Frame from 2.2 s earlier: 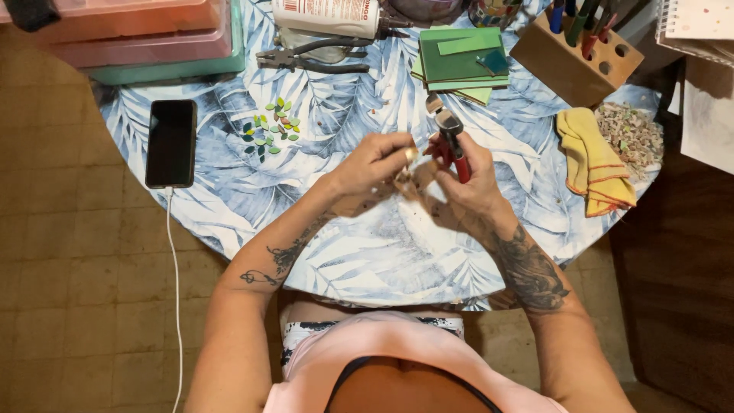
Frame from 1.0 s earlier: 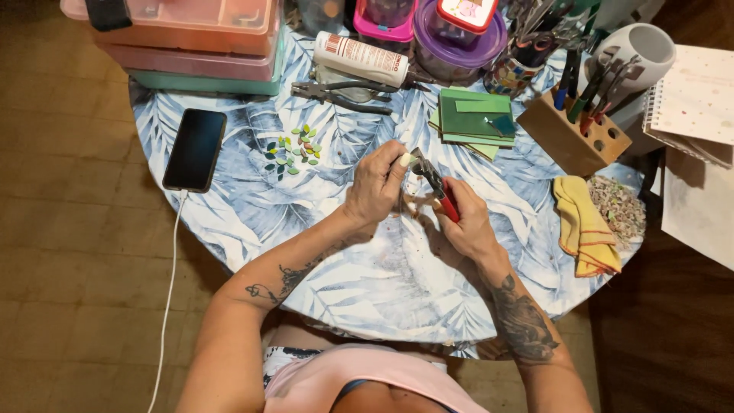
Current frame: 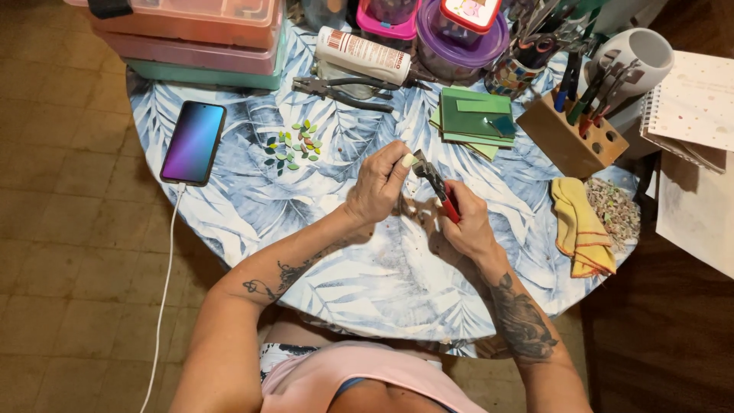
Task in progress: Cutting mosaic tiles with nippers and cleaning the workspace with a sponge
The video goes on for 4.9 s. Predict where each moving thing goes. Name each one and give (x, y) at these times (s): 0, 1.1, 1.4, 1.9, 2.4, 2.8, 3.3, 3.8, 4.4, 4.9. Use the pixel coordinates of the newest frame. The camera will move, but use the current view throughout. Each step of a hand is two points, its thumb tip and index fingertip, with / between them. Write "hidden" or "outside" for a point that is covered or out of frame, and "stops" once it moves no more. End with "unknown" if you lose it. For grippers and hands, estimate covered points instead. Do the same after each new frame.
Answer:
red-handled tile nippers: (436, 184) (427, 201) (428, 202) (438, 190) stops
small green leaf-shaped tile piece: (414, 158) (402, 181) (402, 182) (414, 164) (412, 169) stops
left hand: (407, 155)/(407, 170) (395, 178)/(404, 182) (396, 182)/(403, 184) (410, 164)/(409, 168) (406, 166)/(415, 168) (407, 167)/(416, 170) (408, 169)/(414, 172) (407, 165)/(411, 172) (408, 163)/(409, 171) (402, 168)/(414, 167)
right hand: (444, 212)/(440, 189) (438, 227)/(430, 194) (440, 228)/(431, 199) (446, 218)/(442, 188) (445, 220)/(440, 186) (447, 219)/(441, 187) (447, 217)/(442, 190) (452, 215)/(444, 193) (445, 215)/(441, 181) (443, 217)/(439, 184)

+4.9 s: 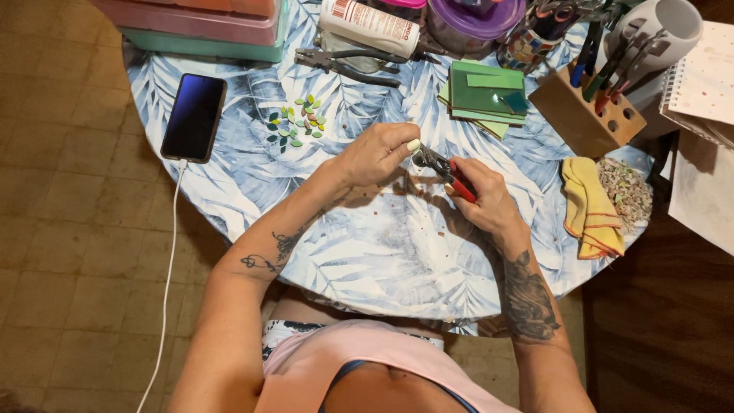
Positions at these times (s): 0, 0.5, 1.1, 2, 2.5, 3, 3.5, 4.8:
left hand: (411, 144)/(424, 144) (412, 148)/(417, 153) (417, 140)/(417, 150) (424, 140)/(420, 152) (424, 146)/(419, 154) (424, 152)/(416, 159) stops

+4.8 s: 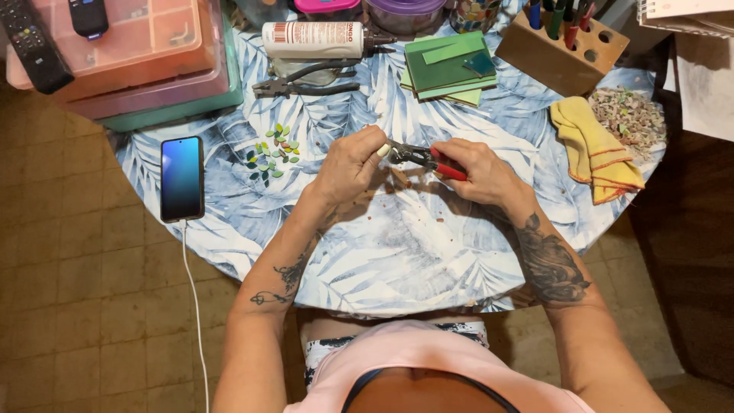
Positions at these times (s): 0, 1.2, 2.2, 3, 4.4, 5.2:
red-handled tile nippers: (424, 158) (417, 152) (420, 154) (420, 154) (423, 155) (438, 131)
small green leaf-shaped tile piece: (390, 148) (382, 137) (385, 141) (382, 141) (383, 144) (390, 128)
left hand: (385, 147)/(379, 157) (375, 133)/(376, 148) (379, 137)/(379, 150) (375, 139)/(377, 150) (377, 143)/(378, 154) (378, 129)/(387, 122)
right hand: (443, 179)/(430, 151) (433, 178)/(425, 147) (435, 178)/(426, 149) (435, 175)/(424, 148) (447, 178)/(435, 157) (439, 158)/(435, 139)

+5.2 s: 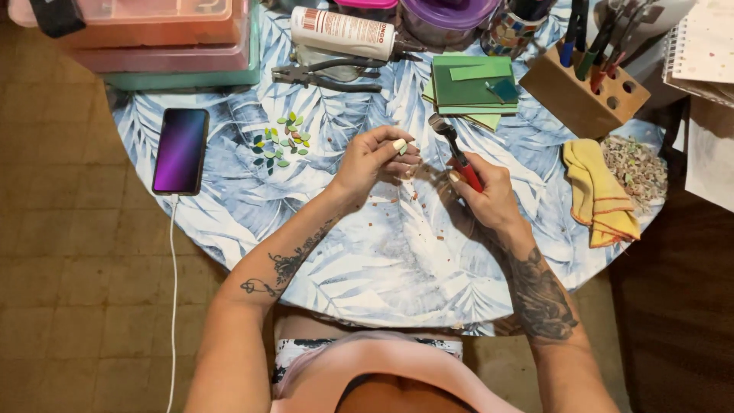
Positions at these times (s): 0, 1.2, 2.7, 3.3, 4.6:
red-handled tile nippers: (456, 154) (457, 162) (437, 175) stops
small green leaf-shaped tile piece: (411, 143) (436, 182) (409, 153) stops
left hand: (399, 142)/(409, 136) (432, 186)/(431, 167) (406, 150)/(403, 156) (406, 155)/(404, 157) (402, 150)/(401, 162)
right hand: (452, 181)/(452, 162) (439, 184)/(443, 159) (454, 202)/(447, 170) (453, 202)/(444, 170) (457, 196)/(447, 172)

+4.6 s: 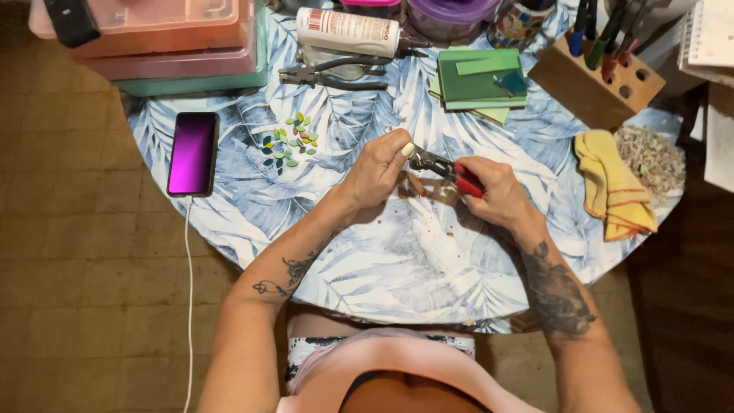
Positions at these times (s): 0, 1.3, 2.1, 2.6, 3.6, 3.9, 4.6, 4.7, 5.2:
red-handled tile nippers: (443, 169) (441, 171) (439, 170) (439, 169) (474, 142) (469, 144) (482, 144) (480, 141) (514, 157)
left hand: (407, 146)/(407, 158) (406, 149)/(409, 158) (404, 147)/(406, 154) (403, 146)/(406, 155) (396, 135)/(406, 159) (387, 134)/(409, 158) (356, 151)/(361, 150) (296, 134)/(304, 136) (280, 127)/(281, 126)
right hand: (464, 191)/(453, 167) (457, 197)/(447, 165) (454, 197)/(447, 162) (455, 197)/(446, 163) (467, 176)/(467, 150) (463, 177)/(462, 150) (464, 177)/(467, 154) (462, 170)/(468, 164) (491, 187)/(487, 173)

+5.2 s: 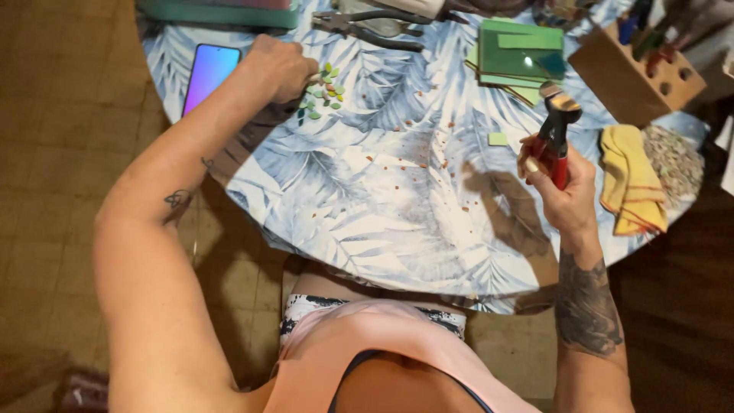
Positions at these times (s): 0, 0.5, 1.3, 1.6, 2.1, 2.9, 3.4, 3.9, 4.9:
red-handled tile nippers: (556, 133) (569, 194) (595, 218) (462, 192) (243, 233) (194, 240) (263, 194) (274, 187) (292, 188)
yellow cleaning cloth: (631, 180) (631, 180) (631, 180) (631, 180) (617, 151) (322, 161) (396, 114) (447, 119) (415, 88)
left hand: (309, 74)/(308, 74) (453, 104)/(439, 109) (565, 188)/(583, 130) (479, 210)/(498, 175) (270, 248)/(279, 232) (213, 264)/(215, 243) (278, 213)/(291, 196) (287, 209)/(304, 186) (299, 213)/(320, 188)
right hand: (526, 161)/(524, 146) (530, 217)/(525, 194) (555, 231)/(588, 207) (570, 195)/(593, 175) (616, 184)/(620, 162) (316, 199)/(302, 169) (379, 144)/(371, 102) (411, 127)/(420, 120) (392, 112)/(401, 84)

